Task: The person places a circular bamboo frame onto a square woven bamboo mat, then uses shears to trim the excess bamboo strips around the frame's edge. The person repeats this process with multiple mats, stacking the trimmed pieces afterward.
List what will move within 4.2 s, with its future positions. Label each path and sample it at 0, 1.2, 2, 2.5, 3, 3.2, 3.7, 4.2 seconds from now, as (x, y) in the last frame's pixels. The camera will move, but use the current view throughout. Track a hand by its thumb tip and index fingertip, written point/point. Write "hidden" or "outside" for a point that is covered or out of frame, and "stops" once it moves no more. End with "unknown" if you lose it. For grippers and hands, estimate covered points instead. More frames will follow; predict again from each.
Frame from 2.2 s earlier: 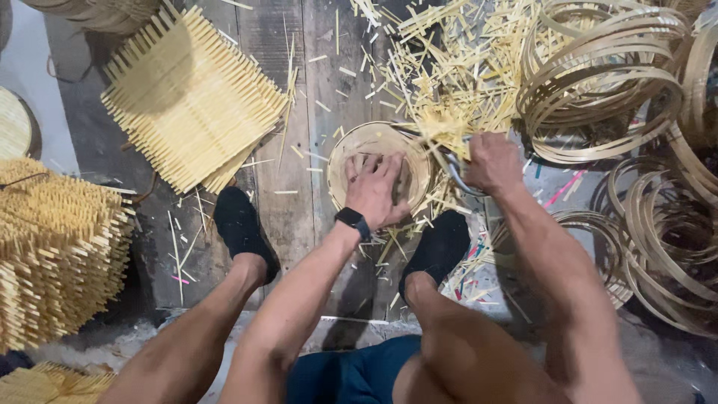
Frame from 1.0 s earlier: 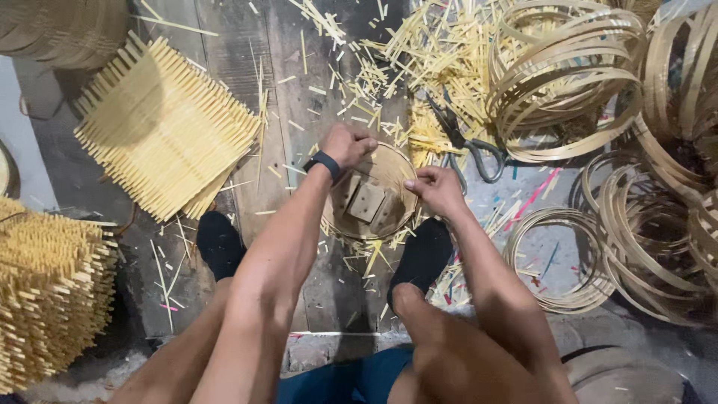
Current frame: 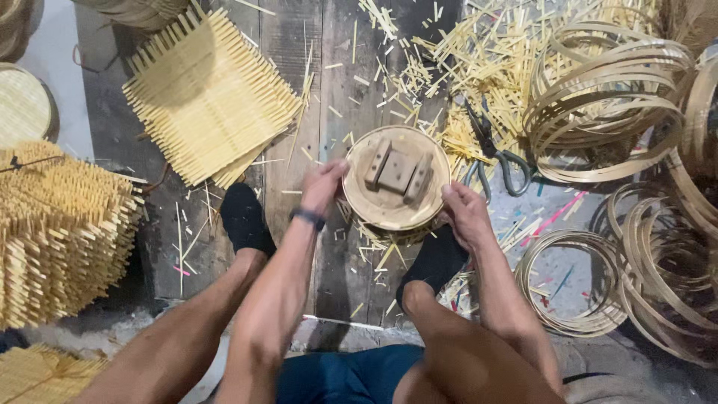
round wooden mold with handle: (396, 177) (449, 194) (399, 167) (377, 156) hidden hidden hidden hidden
round woven bamboo tray: (396, 180) (374, 170) hidden hidden hidden hidden hidden hidden
woven bamboo mat: (211, 97) (211, 97) (211, 97) (210, 89) (366, 161) (377, 163) (373, 161) (371, 159)
left hand: (346, 165)/(352, 162) (328, 145)/(325, 139) (361, 151)/(357, 146) (246, 144)/(239, 135) (356, 219)/(364, 210) (370, 232)/(366, 208) (325, 172)/(322, 162) (321, 166)/(302, 151)
right hand: (446, 192)/(438, 188) (493, 200)/(463, 180) (457, 178)/(425, 168) (409, 190)/(405, 193) (457, 170)/(434, 165) (426, 174)/(434, 166) (422, 172)/(433, 159) (579, 143)/(608, 141)

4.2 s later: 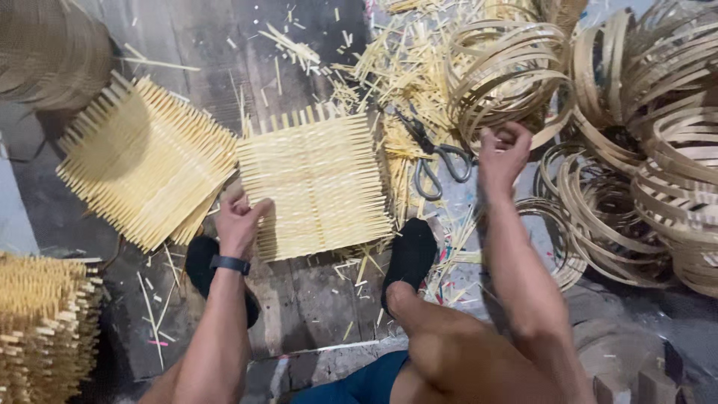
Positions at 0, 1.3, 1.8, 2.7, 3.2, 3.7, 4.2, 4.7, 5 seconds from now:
woven bamboo mat: (313, 185) (297, 199) stops
bamboo hoop: (516, 112) (368, 303) (356, 270) (329, 233) (306, 206) (318, 188) (321, 184) (324, 187) (325, 189)
left hand: (266, 202)/(245, 192) (292, 173)/(304, 238) (267, 180)/(302, 219) (278, 184)/(290, 202) (215, 168)/(231, 193) (266, 195)/(264, 183) (272, 201)/(265, 188) (277, 199)/(269, 186) (271, 191)/(267, 190)
right hand: (485, 132)/(507, 127) (321, 242)/(310, 236) (289, 221)/(281, 211) (349, 161)/(365, 187) (373, 146)/(363, 167) (365, 178)/(368, 163) (369, 170)/(372, 165) (371, 170)/(377, 166) (374, 172)/(377, 172)

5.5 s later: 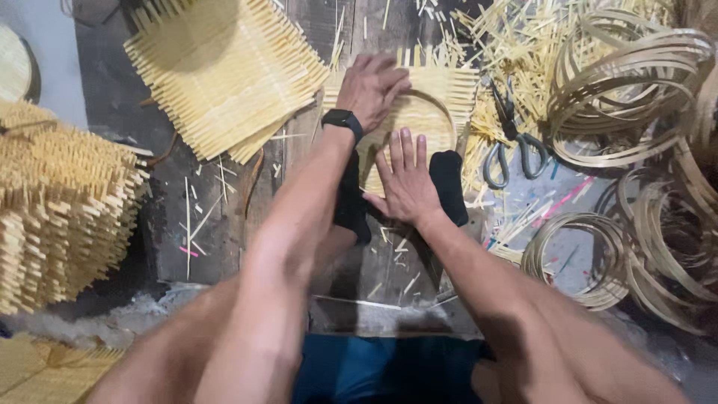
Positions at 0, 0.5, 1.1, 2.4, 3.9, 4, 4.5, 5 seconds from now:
metal shears: (510, 134) (510, 134) (510, 134) (510, 134) (502, 134) (499, 137) (485, 159) (475, 138)
round wooden mold with handle: hidden hidden hidden (441, 140) (414, 148) (413, 147) (423, 147) (422, 145)
woven bamboo mat: (402, 130) (400, 117) (397, 133) (448, 166) (432, 149) (431, 148) (443, 147) (440, 145)
bamboo hoop: (404, 144) (400, 132) (391, 143) (437, 148) (414, 151) (413, 150) (423, 149) (422, 146)
left hand: (403, 82)/(401, 69) (399, 67)/(398, 73) (397, 78)/(381, 85) (416, 183)/(428, 181) (430, 170)/(396, 118) (433, 168)/(395, 119) (453, 170)/(430, 119) (444, 175)/(435, 121)
right hand: (363, 195)/(378, 142) (378, 168)/(387, 127) (428, 77)/(416, 88) (536, 160)/(540, 149) (494, 173)/(533, 152) (498, 171)/(519, 151) (481, 174)/(500, 157) (483, 153)/(502, 148)

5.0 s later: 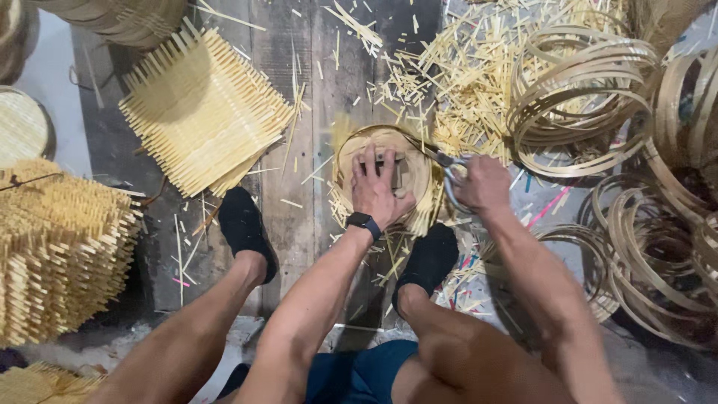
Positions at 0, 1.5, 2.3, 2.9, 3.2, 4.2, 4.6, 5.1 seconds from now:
metal shears: (444, 162) (436, 160) (445, 180) (433, 161) (437, 160) (443, 173) (437, 171) (443, 170)
round wooden mold with handle: (384, 172) (378, 182) (378, 181) (381, 184) (377, 181) (372, 181) stops
woven bamboo mat: (384, 172) (378, 182) (378, 181) (381, 184) (377, 181) (372, 181) stops
bamboo hoop: (384, 173) (378, 182) (378, 182) (381, 185) (377, 182) (372, 182) stops
left hand: (408, 199)/(392, 149) (397, 209)/(401, 168) (401, 203)/(366, 156) (390, 216)/(387, 156) (399, 201)/(370, 154) (377, 214)/(389, 163) (390, 216)/(396, 174) (390, 218)/(400, 176)
right hand: (453, 175)/(472, 169) (437, 177)/(463, 155) (446, 195)/(467, 187) (448, 176)/(466, 163) (447, 178)/(463, 160) (449, 173)/(468, 170) (446, 174)/(463, 171) (450, 176)/(469, 179)

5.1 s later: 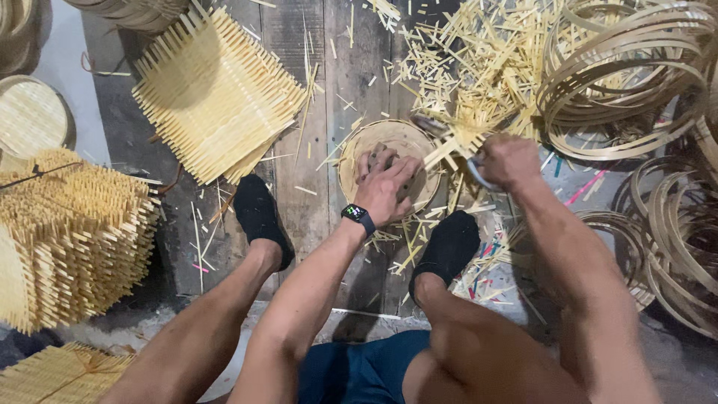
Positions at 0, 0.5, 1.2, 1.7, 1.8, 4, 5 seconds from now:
metal shears: (466, 151) (486, 133) (514, 125) stops
round wooden mold with handle: (388, 167) (390, 172) (404, 176) (406, 177) (405, 176) (483, 170) (375, 147)
woven bamboo mat: (388, 167) (390, 172) (404, 176) (406, 177) (405, 176) (331, 17) hidden
bamboo hoop: (388, 168) (390, 173) (405, 175) (405, 177) (405, 176) (331, 17) hidden
left hand: (407, 204)/(418, 160) (400, 208)/(424, 172) (412, 128)/(408, 126) (362, 162)/(357, 157) (363, 163)/(358, 164) (312, 101)/(320, 97) (236, 152)/(229, 136)
right hand: (473, 157)/(495, 160) (484, 152)/(501, 141) (442, 161)/(450, 162) (450, 185)/(452, 188) (452, 184)/(453, 187) (501, 196)/(488, 180) (410, 189)/(401, 197)

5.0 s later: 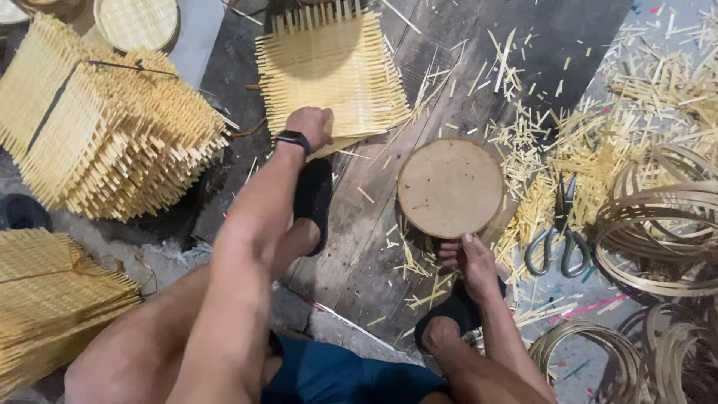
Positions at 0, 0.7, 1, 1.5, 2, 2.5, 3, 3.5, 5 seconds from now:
woven bamboo mat: (331, 76) (465, 181) (461, 185) (456, 182) (464, 185) stops
bamboo hoop: hidden hidden hidden hidden (671, 263) (637, 278) (638, 259) (501, 243) (458, 190)
bamboo hoop: hidden hidden hidden hidden (650, 250) (617, 253) (631, 269) stops
left hand: (328, 136)/(328, 120) (428, 231)/(438, 221) (409, 176)/(404, 164) (399, 176)/(395, 161) (370, 153)/(350, 136) (439, 165)/(428, 138) (546, 211)/(533, 178) (462, 172)/(464, 186) (411, 170)/(407, 163)
right hand: (467, 236)/(452, 239) (497, 213)/(502, 206) (497, 215)/(505, 211) (626, 237)/(643, 240) outside outside (662, 281)/(669, 275) (613, 229)/(587, 236) (511, 206)/(517, 203)

